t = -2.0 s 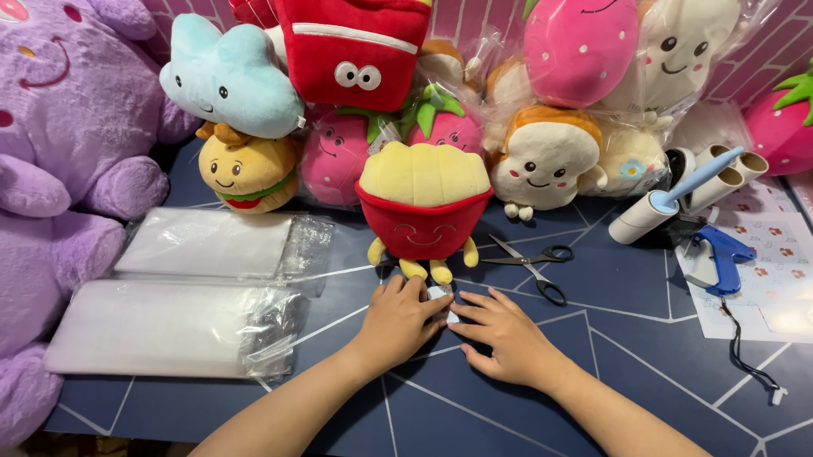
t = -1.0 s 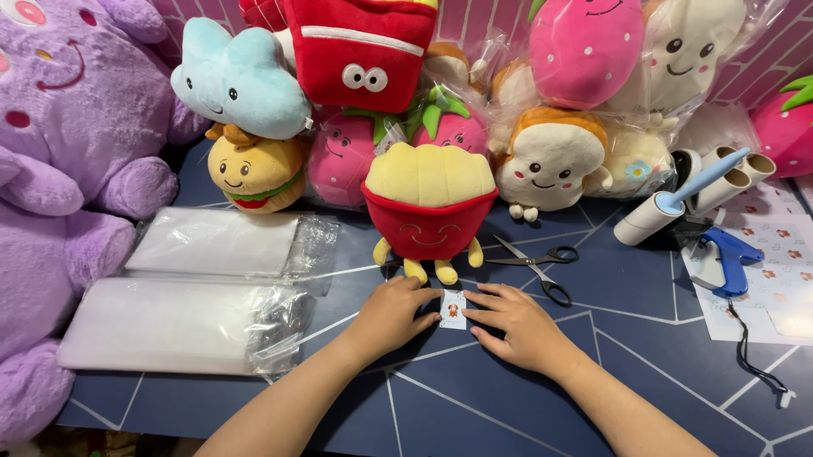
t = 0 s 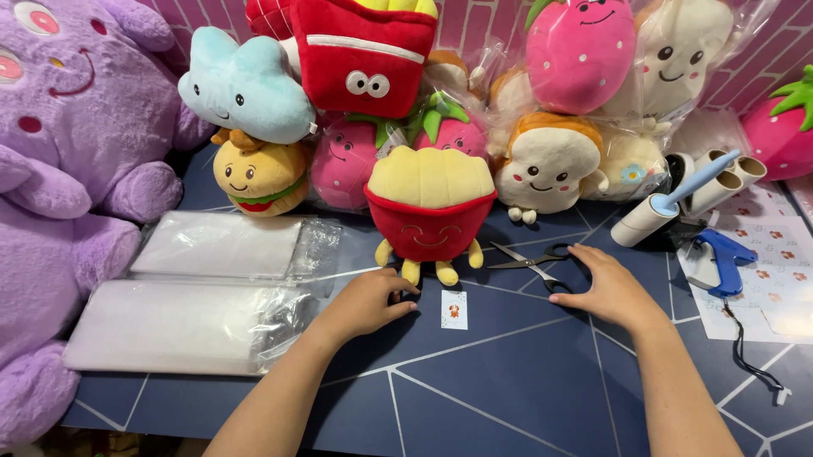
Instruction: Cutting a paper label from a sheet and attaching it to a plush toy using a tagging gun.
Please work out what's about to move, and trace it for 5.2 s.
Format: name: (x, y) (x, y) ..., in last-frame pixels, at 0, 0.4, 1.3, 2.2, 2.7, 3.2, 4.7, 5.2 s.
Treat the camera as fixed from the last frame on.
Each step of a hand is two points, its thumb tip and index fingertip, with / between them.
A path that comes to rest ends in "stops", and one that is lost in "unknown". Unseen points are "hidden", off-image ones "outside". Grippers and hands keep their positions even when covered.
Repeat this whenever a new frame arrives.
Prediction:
black-handled scissors: (532, 264) (535, 259) (524, 251) hidden hidden (779, 256) hidden (787, 269)
blue tagging gun: (723, 256) (723, 256) (723, 256) (723, 256) (723, 256) (723, 256) outside (753, 254)
left hand: (413, 305)/(417, 293) (413, 303)/(417, 294) (413, 301)/(417, 293) (416, 303)/(419, 297) (417, 301)/(418, 294) (415, 298)/(418, 290) (455, 318)/(452, 297) (453, 302)/(451, 294)
right hand: (551, 299)/(570, 248) (544, 292)/(559, 235) (517, 283)/(552, 236) unknown

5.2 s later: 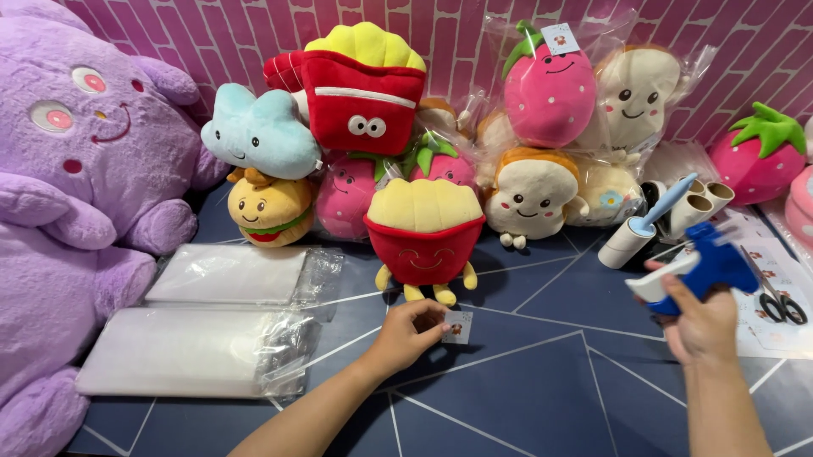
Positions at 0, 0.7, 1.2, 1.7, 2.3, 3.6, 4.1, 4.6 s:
small white paper label: (457, 328) (452, 309) (456, 311) (457, 310) (455, 312) (450, 299) stops
blue tagging gun: (706, 267) (507, 309) (502, 308) (503, 308) (498, 310) (498, 317) stops
left hand: (448, 326)/(447, 319) (445, 302)/(447, 285) (452, 299)/(449, 290) (450, 298)/(447, 294) (450, 300)/(446, 294) (444, 305)/(444, 299) stops
right hand: (665, 277)/(681, 261) (485, 322)/(487, 317) (482, 323)/(486, 326) (481, 322)/(483, 329) (475, 325)/(481, 335) (485, 333)/(477, 328) (483, 336)/(475, 330) (482, 337)/(472, 333)

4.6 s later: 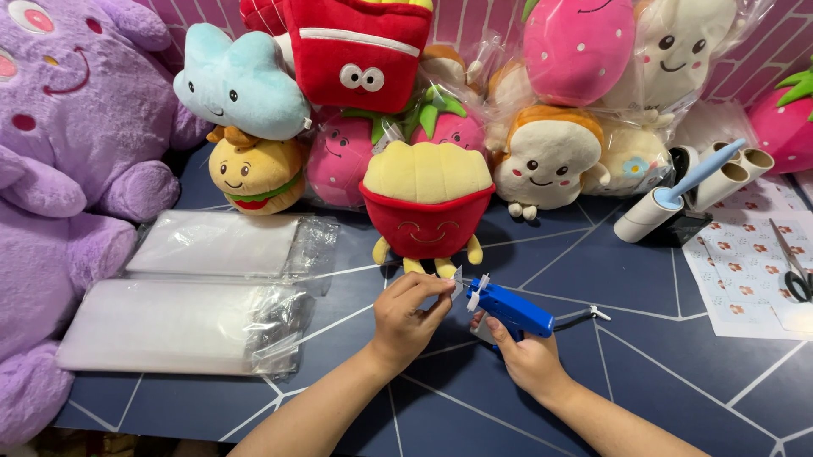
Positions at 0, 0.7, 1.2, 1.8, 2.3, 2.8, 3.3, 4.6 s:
small white paper label: (457, 282) (463, 291) (460, 290) (506, 255) (506, 253) (515, 252) (532, 253) (545, 264)
blue tagging gun: (512, 310) (511, 310) (511, 305) (542, 268) (542, 265) (550, 266) (572, 264) (584, 297)
smiling fries plush with legs: (426, 206) (426, 206) (426, 206) (426, 206) (426, 206) (427, 214) (469, 256) (485, 278)
left hand: (451, 289)/(451, 285) (458, 296)/(457, 287) (462, 298)/(448, 268) (415, 262)/(405, 243) (407, 245)/(360, 215) (425, 250)/(374, 207) (440, 282)/(401, 207) (447, 307)/(435, 233)
right hand: (488, 318)/(477, 312) (489, 319)/(476, 310) (489, 313)/(474, 302) (523, 277)/(512, 271) (519, 277)/(512, 267) (530, 275)/(522, 262) (545, 271)/(544, 258) (560, 286)/(558, 288)

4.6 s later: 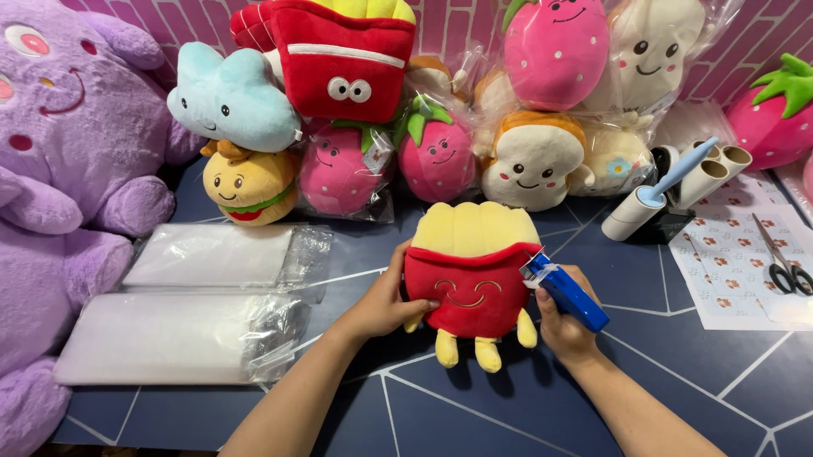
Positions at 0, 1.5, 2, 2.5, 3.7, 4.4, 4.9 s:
small white paper label: (530, 263) (508, 285) (510, 277) (501, 274) (508, 257) stops
blue tagging gun: (568, 293) (542, 320) (546, 312) (535, 309) (546, 286) stops
smiling fries plush with legs: (471, 278) (459, 320) (452, 300) (445, 303) (447, 292) stops
left hand: (436, 308)/(422, 237) (433, 323)/(445, 273) (418, 290)/(402, 223) (466, 293)/(467, 269) (416, 268)/(411, 240) (382, 254)/(396, 231) (374, 257)/(406, 242)
right hand: (544, 283)/(543, 285) (511, 314)/(525, 296) (525, 304)/(526, 296) (516, 304)/(513, 297) (513, 285)/(506, 283) (527, 290)/(507, 274) (525, 286)/(510, 281)

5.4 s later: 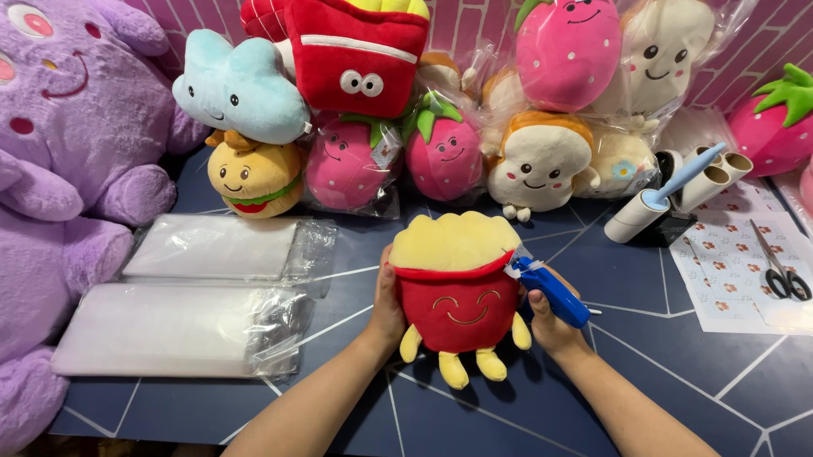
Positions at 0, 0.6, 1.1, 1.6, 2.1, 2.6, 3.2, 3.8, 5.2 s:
small white paper label: (516, 260) (510, 265) (529, 250) (520, 257) (516, 258) (513, 255) (514, 252) (500, 257) (472, 292)
blue tagging gun: (550, 291) (548, 293) (568, 287) (559, 290) (557, 289) (554, 286) (551, 284) (538, 281) (519, 292)
smiling fries plush with legs: (457, 291) (446, 289) (420, 265) (429, 273) (436, 264) (435, 255) (415, 216) stops
left hand: (386, 263)/(412, 241) (394, 257)/(398, 248) (367, 240)/(378, 234) (375, 247)/(385, 238) (384, 233)/(396, 236) (403, 244)/(383, 218) (386, 231)/(352, 201) (479, 333)/(476, 331) (482, 303)/(468, 300)
right hand: (531, 287)/(515, 292) (531, 291)/(515, 292) (564, 284)/(531, 280) (546, 284)/(522, 282) (541, 280)/(519, 279) (542, 276)/(522, 281) (546, 271)/(517, 282) (521, 290)/(523, 271) (502, 299)/(508, 291)

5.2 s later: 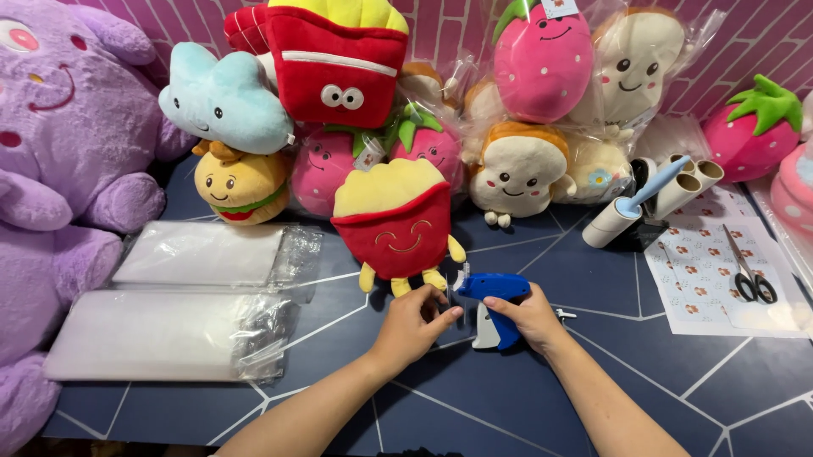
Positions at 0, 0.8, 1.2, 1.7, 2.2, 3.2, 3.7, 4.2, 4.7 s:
small white paper label: (450, 298) (440, 303) (437, 308) (435, 312) (439, 306) (451, 324) stops
blue tagging gun: (497, 297) (497, 293) (503, 296) (522, 286) (520, 286) (523, 277) (551, 255) stops
left hand: (458, 309)/(446, 306) (429, 296)/(430, 318) (430, 297)/(426, 323) (428, 302)/(423, 327) (434, 300)/(428, 322) (445, 325)/(437, 321) (446, 328)/(440, 312) (448, 326)/(439, 316) (435, 316)/(440, 325)
right hand: (480, 304)/(486, 296) (489, 296)/(494, 292) (500, 300)/(501, 294) (516, 289)/(524, 289) (511, 287)/(531, 289) (529, 289)/(531, 264) (561, 260)/(574, 249) (589, 254)/(594, 259) (760, 282)/(790, 281)

